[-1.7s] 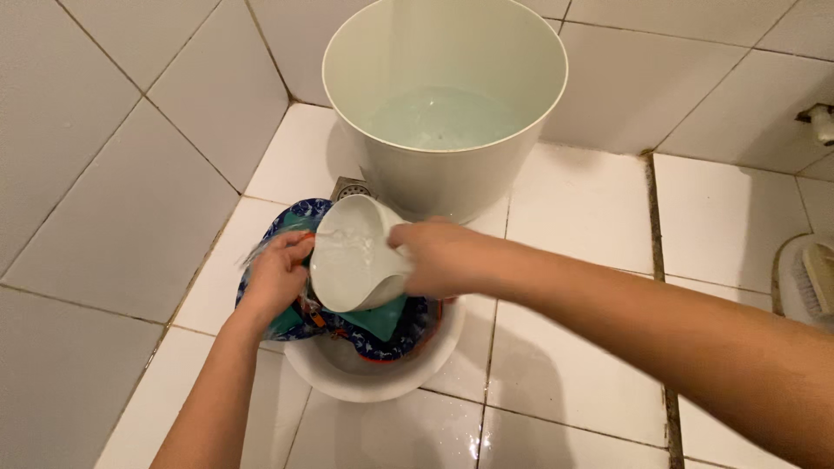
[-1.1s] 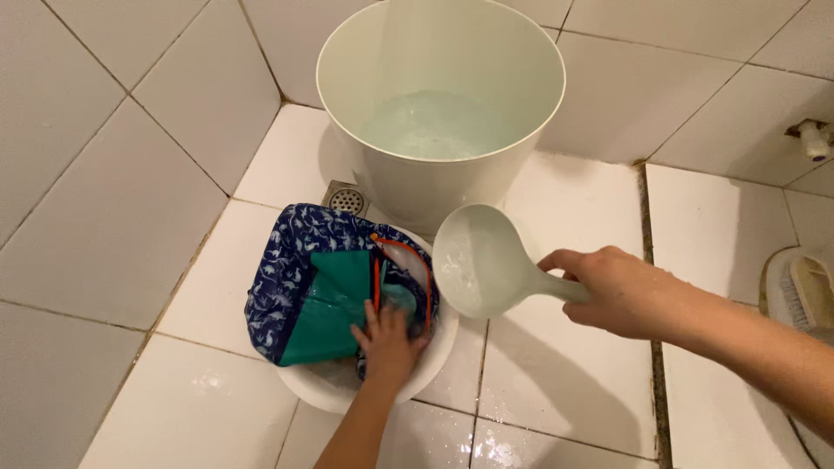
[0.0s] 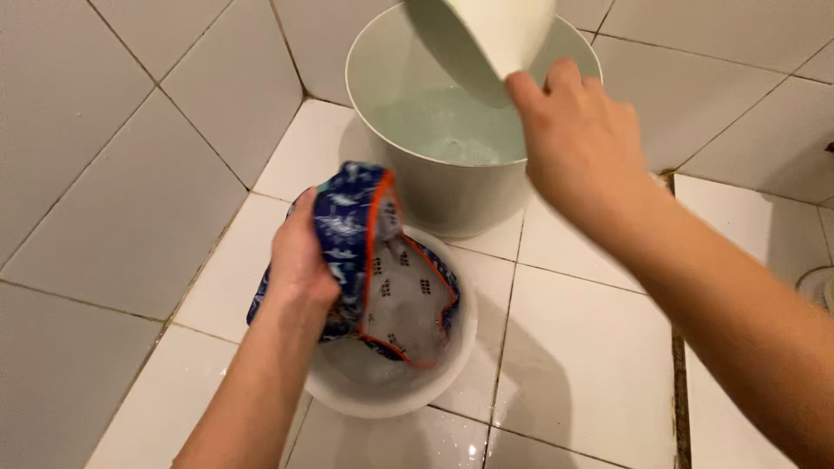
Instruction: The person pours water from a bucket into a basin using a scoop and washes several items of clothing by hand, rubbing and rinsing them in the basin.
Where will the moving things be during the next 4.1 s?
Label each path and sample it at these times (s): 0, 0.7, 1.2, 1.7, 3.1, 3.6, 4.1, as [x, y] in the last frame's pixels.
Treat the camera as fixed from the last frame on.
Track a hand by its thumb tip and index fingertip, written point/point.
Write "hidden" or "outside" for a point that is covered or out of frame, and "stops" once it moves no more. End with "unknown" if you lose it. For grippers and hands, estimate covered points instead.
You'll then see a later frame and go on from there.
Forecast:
pale green plastic water scoop: [485, 39] [450, 150] [471, 71] [410, 118] [459, 142] stops
blue patterned fabric bag with grey lining and orange trim: [365, 274] [340, 282] [357, 287] [339, 272] [337, 260] [375, 291] [343, 282]
left hand: [312, 191]/[333, 184] [324, 277]/[235, 261] [353, 302]/[341, 290] [285, 272]/[293, 238] [339, 271]/[341, 218] [385, 295]/[406, 254] [248, 275]/[262, 236]
right hand: [550, 132]/[515, 86] [485, 162]/[485, 162] [521, 89]/[513, 100] [539, 138]/[507, 151] [368, 297]/[347, 287] [383, 283]/[373, 259] [391, 274]/[389, 253]

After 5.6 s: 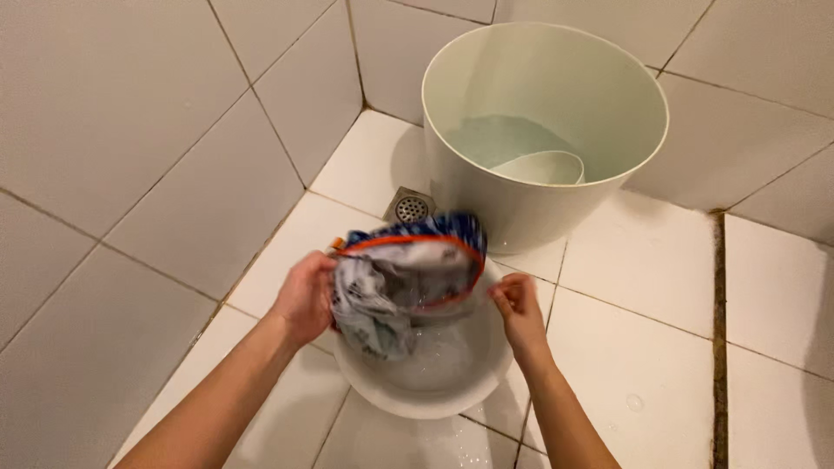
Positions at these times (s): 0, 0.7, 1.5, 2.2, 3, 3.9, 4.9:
blue patterned fabric bag with grey lining and orange trim: [404, 284] [436, 342] [418, 296] [426, 282] [445, 330] [414, 303] [427, 313]
left hand: [335, 261]/[370, 262] [384, 332]/[390, 326] [342, 300]/[383, 280] [347, 261]/[372, 247] [431, 305]/[411, 290] [449, 340]/[437, 287] [441, 305]/[454, 312]
right hand: [490, 282]/[495, 276] [437, 251]/[434, 245] [457, 317]/[434, 315] [518, 259]/[495, 239] [531, 227]/[498, 234] [444, 315]/[457, 283] [451, 298]/[463, 301]

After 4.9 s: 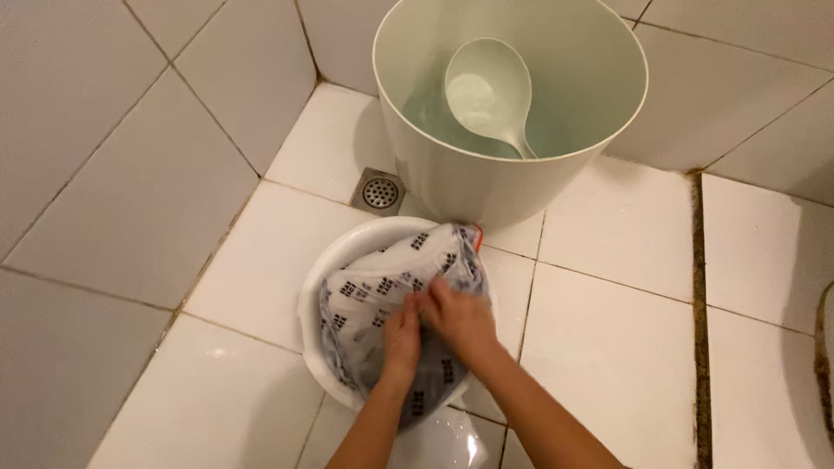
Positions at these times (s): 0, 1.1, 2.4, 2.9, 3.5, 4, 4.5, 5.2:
blue patterned fabric bag with grey lining and orange trim: [394, 310] [372, 312] [388, 308] [375, 283] [399, 289] [405, 304] [393, 308] [363, 279]
left hand: [409, 299]/[424, 304] [399, 317]/[399, 300] [411, 252]/[410, 241] [376, 180]/[393, 168] [386, 276]/[373, 249] [393, 294]/[376, 269] [403, 234]/[394, 229] [306, 228]/[303, 200]
right hand: [417, 294]/[430, 295] [416, 316]/[430, 290] [439, 334]/[439, 302] [441, 306]/[459, 282] [450, 318]/[439, 273] [441, 346]/[441, 293] [413, 294]/[420, 265] [435, 227]/[428, 182]

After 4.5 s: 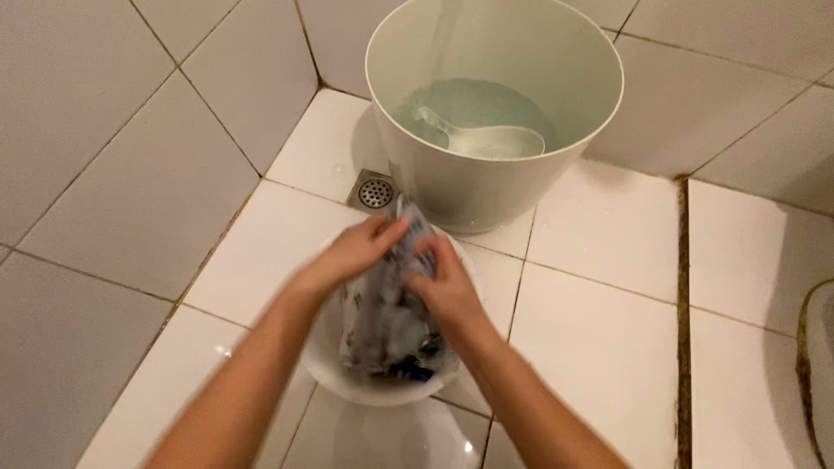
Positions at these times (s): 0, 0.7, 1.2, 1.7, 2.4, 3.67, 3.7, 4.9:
blue patterned fabric bag with grey lining and orange trim: [391, 300] [360, 268] [393, 302] [401, 314] [389, 292] [392, 310] [390, 310] [279, 173]
round white wash basin: [388, 318] [388, 318] [388, 318] [388, 318] [388, 318] [388, 318] [388, 318] [361, 289]
left hand: [400, 229]/[394, 226] [308, 221]/[306, 196] [380, 306]/[371, 266] [393, 316]/[378, 282] [376, 362]/[402, 304] [371, 338]/[361, 321] [372, 340]/[362, 324] [261, 125]/[262, 107]
right hand: [409, 285]/[416, 258] [425, 218]/[420, 177] [418, 326]/[441, 282] [411, 367]/[427, 346] [471, 299]/[461, 301] [396, 304]/[416, 274] [396, 304]/[416, 273] [415, 286]/[420, 274]

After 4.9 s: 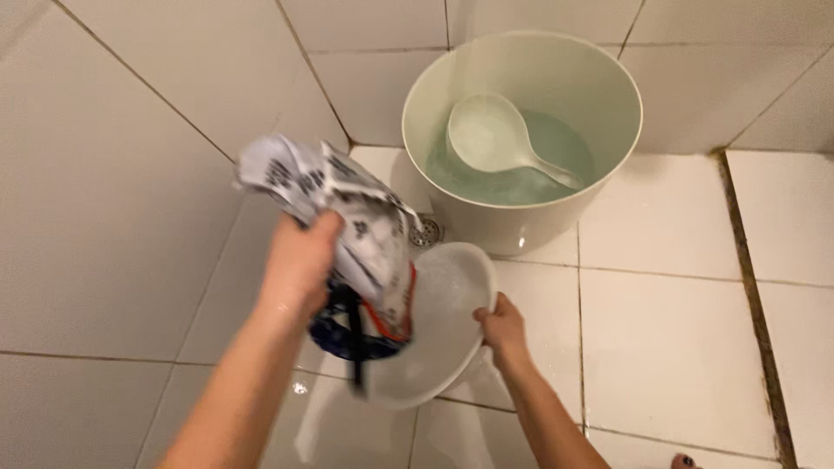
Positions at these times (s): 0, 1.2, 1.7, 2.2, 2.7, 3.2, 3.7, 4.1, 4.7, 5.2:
pale green plastic water scoop: [495, 137] [495, 137] [495, 137] [495, 137] [500, 167] [451, 150] [449, 83] [390, 86] [355, 193] [387, 190]
blue patterned fabric bag with grey lining and orange trim: [352, 248] [336, 231] [389, 306] [375, 297] [375, 297] [375, 297] [375, 297] [394, 307] [404, 325] [398, 324]
left hand: [336, 216]/[330, 197] [311, 206]/[288, 183] [425, 280]/[371, 254] [474, 176]/[472, 153] [469, 182]/[466, 161] [470, 182]/[466, 161] [473, 164]/[450, 126] [384, 258]/[374, 234] [384, 307]/[381, 299] [416, 333]/[389, 305]
right hand: [476, 314]/[478, 302] [492, 316]/[513, 309] [514, 189]/[515, 178] [536, 198]/[531, 162] [527, 175]/[531, 169] [499, 196]/[499, 171] [506, 145]/[503, 144] [488, 151]/[479, 124] [441, 252]/[443, 188] [449, 247]/[446, 183]

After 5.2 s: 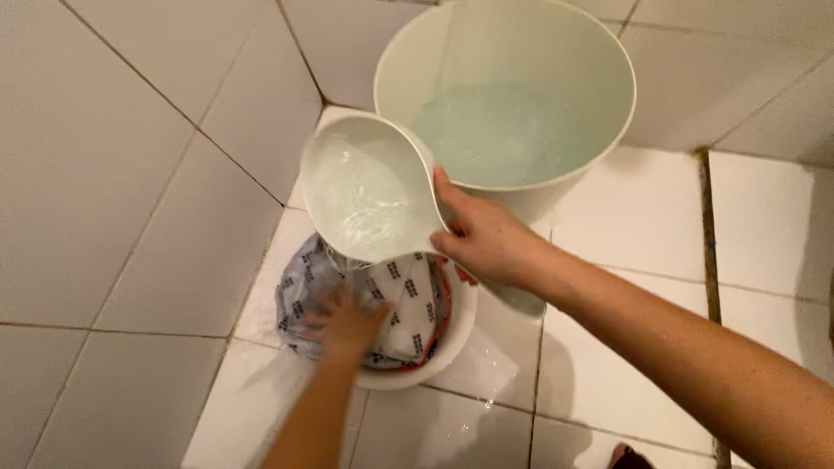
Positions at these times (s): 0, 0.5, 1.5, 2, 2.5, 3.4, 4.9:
pale green plastic water scoop: [375, 193] [377, 159] [361, 135] [415, 160] [478, 280] [455, 57] [423, 78]
blue patterned fabric bag with grey lining and orange trim: [367, 306] [360, 295] [351, 296] [354, 298] [355, 280] [369, 260] [402, 288]
left hand: [386, 314]/[359, 282] [313, 292]/[319, 274] [377, 308]/[369, 303] [366, 314]/[367, 309] [326, 262]/[337, 244] [307, 230]/[336, 198] [375, 264]/[341, 253]
right hand: [436, 239]/[437, 162] [432, 216]/[439, 132] [419, 203]/[430, 107] [465, 226]/[476, 149] [501, 299]/[495, 260] [458, 160]/[434, 52] [525, 137]/[515, 99]

